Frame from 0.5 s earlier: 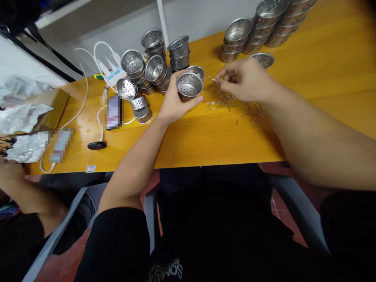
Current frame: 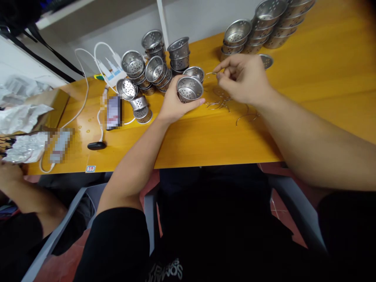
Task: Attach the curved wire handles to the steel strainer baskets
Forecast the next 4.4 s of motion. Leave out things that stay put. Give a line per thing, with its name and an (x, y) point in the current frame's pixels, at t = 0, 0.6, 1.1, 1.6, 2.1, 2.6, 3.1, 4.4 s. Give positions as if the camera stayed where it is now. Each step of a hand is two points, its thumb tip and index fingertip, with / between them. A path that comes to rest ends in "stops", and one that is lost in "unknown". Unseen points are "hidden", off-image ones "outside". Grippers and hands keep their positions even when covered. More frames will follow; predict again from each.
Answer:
perforated steel strainer basket: (189, 89) (195, 89) (198, 90) (198, 92) (196, 95) (196, 95) (194, 92) (219, 42)
curved wire handle: (211, 74) (209, 77) (205, 81) (202, 84) (201, 92) (200, 93) (202, 87) hidden
left hand: (201, 104)/(190, 75) (203, 103)/(193, 72) (208, 108)/(197, 73) (209, 105)/(199, 81) (205, 108)/(199, 86) (205, 108)/(199, 86) (203, 104)/(195, 79) (200, 96)/(181, 65)
right hand: (207, 79)/(213, 76) (202, 82)/(206, 81) (201, 81)/(199, 81) (198, 83)/(202, 86) (203, 97)/(207, 93) (201, 99)/(207, 95) (201, 90)/(202, 88) (222, 61)/(222, 56)

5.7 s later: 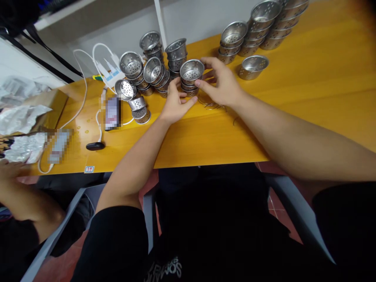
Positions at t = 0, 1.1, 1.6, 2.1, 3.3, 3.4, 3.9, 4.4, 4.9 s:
perforated steel strainer basket: (192, 72) (183, 73) stops
perforated steel strainer basket: (254, 67) (251, 67) (199, 98) (194, 95) (195, 97) (195, 96) (195, 95) (195, 94) (192, 94)
short stack of steel strainer baskets: (190, 87) (179, 88) (179, 88) (179, 88) (179, 88) (179, 88) hidden hidden hidden
curved wire handle: hidden hidden hidden (217, 95) (216, 90) (216, 86) (214, 79) (210, 78) (213, 75)
left hand: (194, 97)/(182, 80) (200, 108)/(200, 103) (206, 116)/(200, 84) (203, 109)/(195, 86) (201, 112)/(196, 88) (202, 111)/(195, 88) (201, 113)/(194, 80) (200, 110)/(198, 78) (202, 110)/(195, 81)
right hand: (195, 83)/(195, 60) (237, 80)/(252, 53) (196, 114)/(186, 80) (215, 112)/(219, 99) (224, 94)/(222, 93) (225, 92)/(221, 90) (211, 82)/(213, 82) (208, 81)/(212, 81) (208, 80)/(211, 76)

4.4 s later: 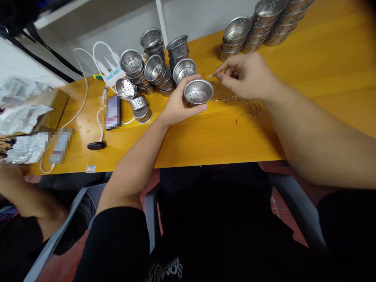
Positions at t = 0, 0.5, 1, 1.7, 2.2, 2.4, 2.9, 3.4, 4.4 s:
curved wire handle: (212, 76) (216, 72) (214, 74) (206, 80) (203, 83) (202, 87) (200, 91) (200, 91) hidden
left hand: (202, 109)/(200, 76) (204, 109)/(197, 79) (205, 108)/(197, 78) (207, 105)/(198, 73) (210, 107)/(198, 78) (205, 103)/(200, 81) (205, 105)/(198, 80) (207, 105)/(199, 83) (205, 101)/(196, 77)
right hand: (210, 79)/(214, 79) (210, 77)/(213, 73) (208, 77)/(212, 77) (200, 87)/(204, 85) (200, 85)/(201, 85) (200, 85)/(202, 88) (199, 94)/(201, 89) (208, 101)/(208, 91) (200, 108)/(194, 98)

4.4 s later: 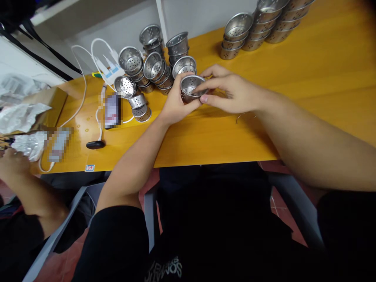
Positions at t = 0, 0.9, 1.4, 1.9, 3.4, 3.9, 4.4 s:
perforated steel strainer basket: (192, 87) (206, 48) (206, 27) (196, 28) (151, 59) stops
left hand: (204, 100)/(196, 75) (196, 87)/(188, 91) (193, 97)/(194, 92) (194, 101)/(192, 90) (195, 103)/(193, 92) (194, 103)/(192, 93) (197, 100)/(192, 81)
right hand: (199, 107)/(194, 96) (205, 72)/(209, 63) (202, 48)/(210, 39) (195, 48)/(200, 38) (185, 42)/(180, 25) unknown

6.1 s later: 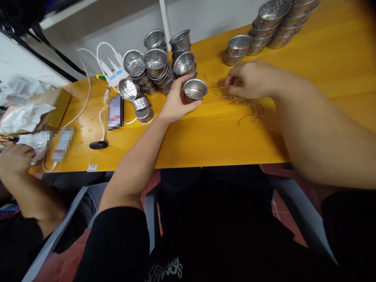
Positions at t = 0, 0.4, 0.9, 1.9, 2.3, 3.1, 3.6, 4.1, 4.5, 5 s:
curved wire handle: (222, 85) (222, 82) (215, 72) (210, 75) (207, 81) (203, 85) (202, 88) (201, 92) (199, 94) (203, 87)
left hand: (203, 100)/(193, 74) (203, 100)/(195, 76) (202, 106)/(194, 81) (207, 105)/(193, 81) (207, 105)/(194, 81) (210, 109)/(197, 85) (212, 110)/(200, 86) (206, 109)/(198, 86) (206, 109)/(198, 88) (204, 102)/(194, 83)
right hand: (231, 90)/(228, 89) (232, 85)/(229, 84) (221, 77)/(222, 79) (208, 73)/(211, 77) (199, 86)/(207, 88) (198, 87)/(203, 89) (200, 89)/(200, 89) (200, 96)/(208, 92) (197, 100)/(206, 94) (199, 94)/(204, 90)

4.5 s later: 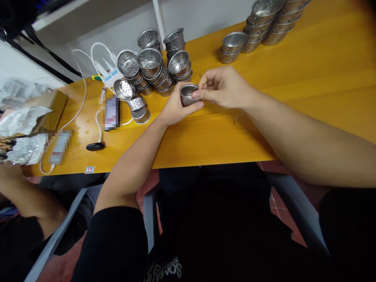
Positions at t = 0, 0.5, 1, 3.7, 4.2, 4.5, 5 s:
perforated steel strainer basket: (190, 95) (188, 91) (189, 92) (202, 64) stops
perforated steel strainer basket: (234, 42) (234, 42) (234, 42) hidden hidden hidden (253, 38)
perforated steel strainer basket: (228, 57) (228, 57) (228, 57) hidden hidden (235, 68) (235, 68)
left hand: (201, 108)/(193, 87) (199, 102)/(189, 82) (200, 103)/(191, 82) (199, 104)/(196, 96) stops
right hand: (191, 100)/(200, 94) (192, 93)/(198, 89) (197, 101)/(193, 98) unknown

